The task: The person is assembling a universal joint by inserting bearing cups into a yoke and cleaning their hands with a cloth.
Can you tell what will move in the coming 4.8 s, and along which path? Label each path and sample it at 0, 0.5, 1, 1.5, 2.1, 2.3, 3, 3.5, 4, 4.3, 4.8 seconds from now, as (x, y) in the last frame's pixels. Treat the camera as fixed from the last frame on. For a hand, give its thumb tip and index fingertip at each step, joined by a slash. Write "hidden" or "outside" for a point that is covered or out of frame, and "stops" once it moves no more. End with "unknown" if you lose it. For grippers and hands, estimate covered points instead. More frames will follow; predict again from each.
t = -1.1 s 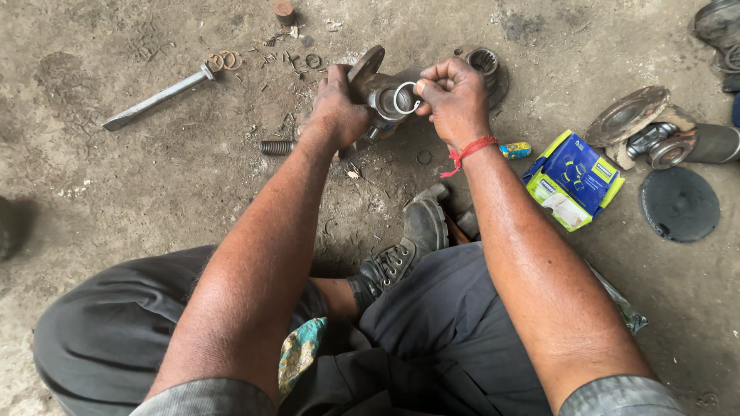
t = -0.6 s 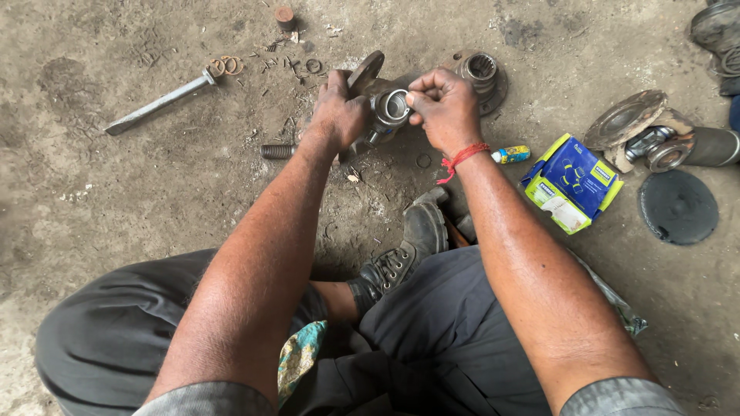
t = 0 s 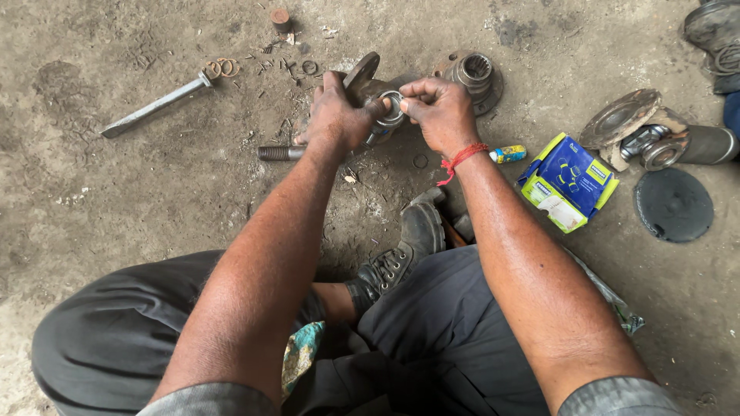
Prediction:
left hand: (390, 106)/(339, 83) (382, 107)/(342, 89) (383, 105)/(342, 87) (392, 100)/(344, 89) (372, 89)/(340, 83) (376, 103)/(341, 80) (384, 108)/(338, 84) stops
right hand: (403, 104)/(402, 92) (396, 122)/(399, 97) (395, 122)/(398, 94) (395, 117)/(394, 94) (395, 117)/(396, 92) (395, 117)/(395, 93) (396, 118)/(398, 92) (387, 126)/(393, 87) stops

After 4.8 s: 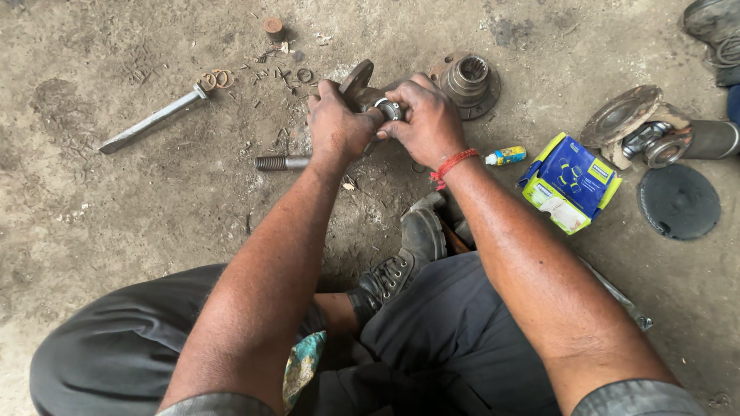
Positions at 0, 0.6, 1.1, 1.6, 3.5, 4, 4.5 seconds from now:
flanged yoke with universal joint cross: (367, 98) (366, 100) (366, 99) (368, 99) (381, 123) stops
left hand: (379, 117)/(334, 95) (376, 119)/(333, 95) (375, 116)/(333, 93) (377, 112)/(336, 94) (376, 122)/(383, 110) (374, 141)/(382, 111) (384, 143)/(388, 111)

